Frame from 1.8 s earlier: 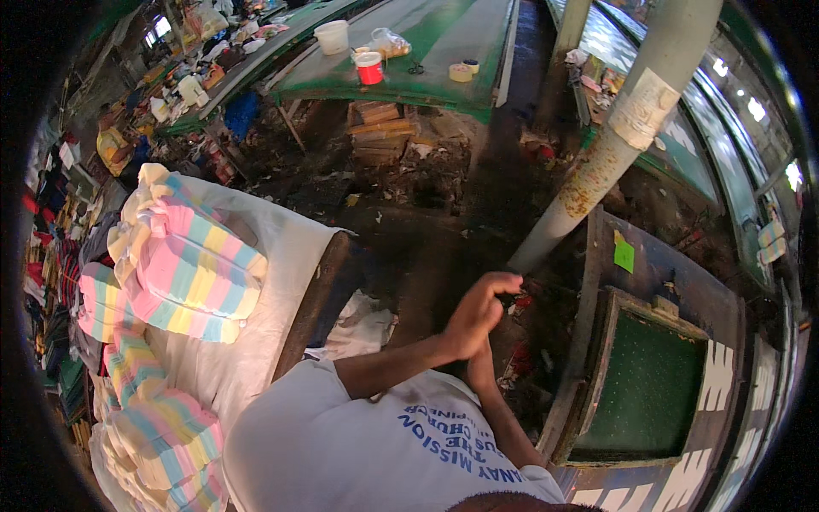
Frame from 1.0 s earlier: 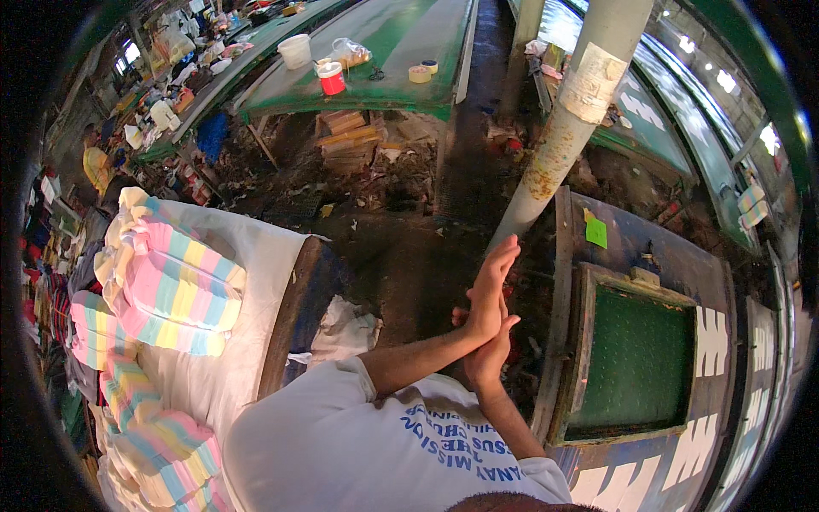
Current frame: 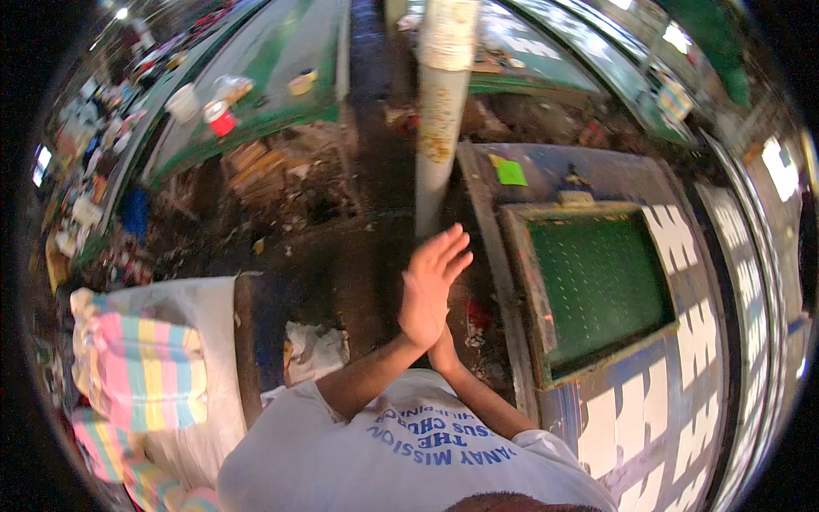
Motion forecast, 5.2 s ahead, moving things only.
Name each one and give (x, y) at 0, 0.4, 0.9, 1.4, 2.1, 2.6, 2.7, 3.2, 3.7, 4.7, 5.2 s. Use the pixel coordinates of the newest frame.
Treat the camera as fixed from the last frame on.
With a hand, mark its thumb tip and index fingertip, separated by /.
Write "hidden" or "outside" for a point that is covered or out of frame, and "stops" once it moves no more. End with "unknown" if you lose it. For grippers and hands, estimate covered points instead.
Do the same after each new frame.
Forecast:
left hand: (400, 277)/(444, 234) (499, 414)/(525, 393) (565, 450)/(616, 419) (488, 454)/(524, 456) (524, 391)/(529, 423) (500, 431)/(501, 447) (483, 420)/(484, 434) (446, 410)/(455, 399) (355, 304)/(357, 304) (341, 133)/(341, 119) (378, 73)/(366, 58)
right hand: (425, 310)/(424, 294) (519, 331)/(469, 342) (578, 415)/(566, 368) (560, 420)/(524, 407) (446, 414)/(468, 403) (481, 460)/(497, 449) (474, 468)/(483, 460) (449, 431)/(462, 414) (372, 305)/(378, 277) (369, 129)/(373, 126) (416, 91)/(430, 83)

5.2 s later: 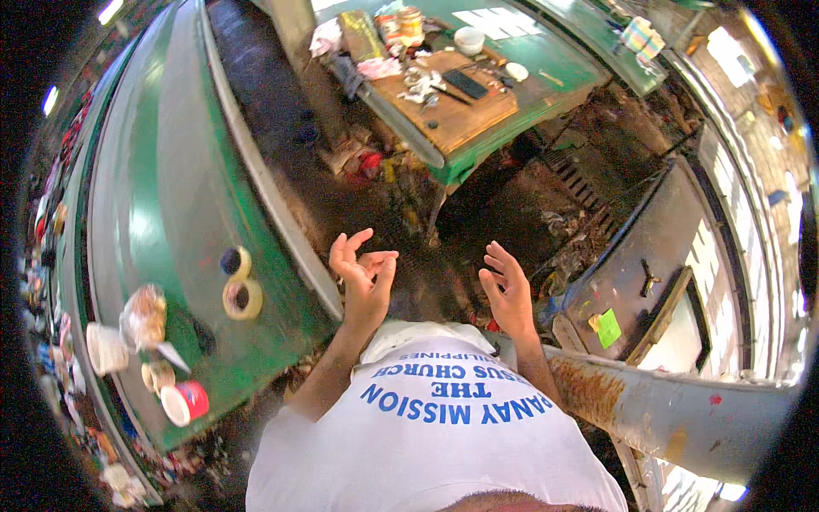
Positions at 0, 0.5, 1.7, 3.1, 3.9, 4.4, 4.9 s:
left hand: (390, 261)/(346, 232) (454, 216)/(441, 169) (638, 91)/(642, 69) (676, 107)/(678, 104) (678, 89)/(671, 87) (684, 92)/(682, 86) (658, 60)/(658, 58)
right hand: (480, 276)/(493, 245) (483, 164)/(494, 138) (629, 99)/(635, 91) (678, 109)/(681, 105) (679, 88)/(675, 86) (682, 79)/(677, 78) (665, 57)/(664, 55)

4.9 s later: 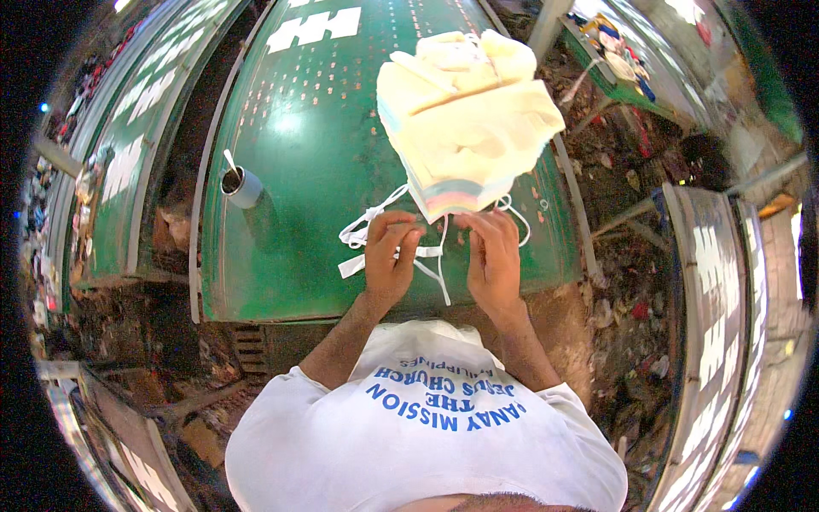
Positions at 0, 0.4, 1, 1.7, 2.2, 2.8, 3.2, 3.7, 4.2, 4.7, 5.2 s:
left hand: (418, 236)/(416, 227) (412, 200)/(416, 172) (420, 221)/(417, 183) (442, 167)/(422, 166) (439, 178)/(425, 167) (436, 176)/(427, 157) (422, 179)/(417, 162) (445, 179)/(436, 163) (436, 177)/(433, 157) (434, 181)/(426, 171) (434, 167)/(421, 171)
right hand: (466, 234)/(466, 221) (442, 178)/(431, 144) (433, 171)/(423, 147) (449, 164)/(449, 146) (452, 162)/(457, 151) (456, 156)/(457, 151) (455, 159)/(456, 154) (456, 165)/(460, 159) (451, 157)/(452, 154) (445, 167)/(445, 158) (445, 182)/(445, 166)

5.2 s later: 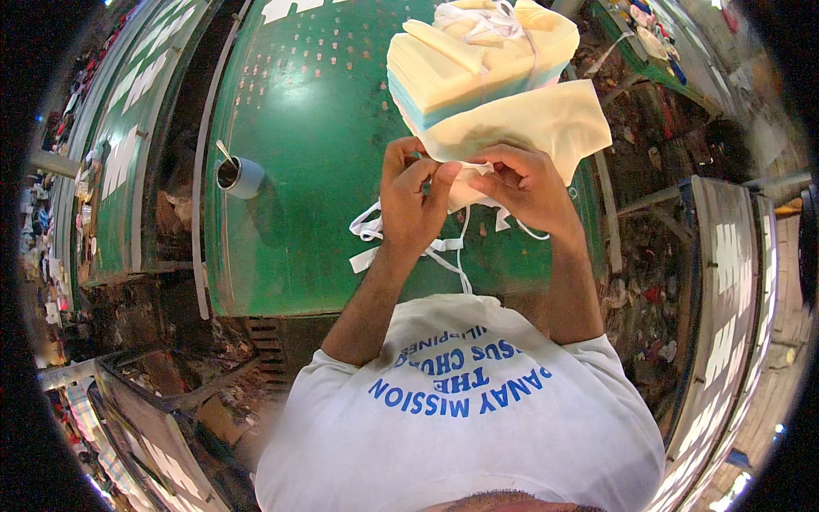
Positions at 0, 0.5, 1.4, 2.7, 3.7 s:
left hand: (459, 167)/(444, 168) (463, 191)/(453, 177) (465, 205)/(453, 191) (463, 198)/(456, 187) (464, 162)/(454, 154)
right hand: (472, 184)/(472, 163) (489, 150)/(491, 141) (494, 171)/(494, 162) (478, 158)/(478, 155) (471, 170)/(471, 161)

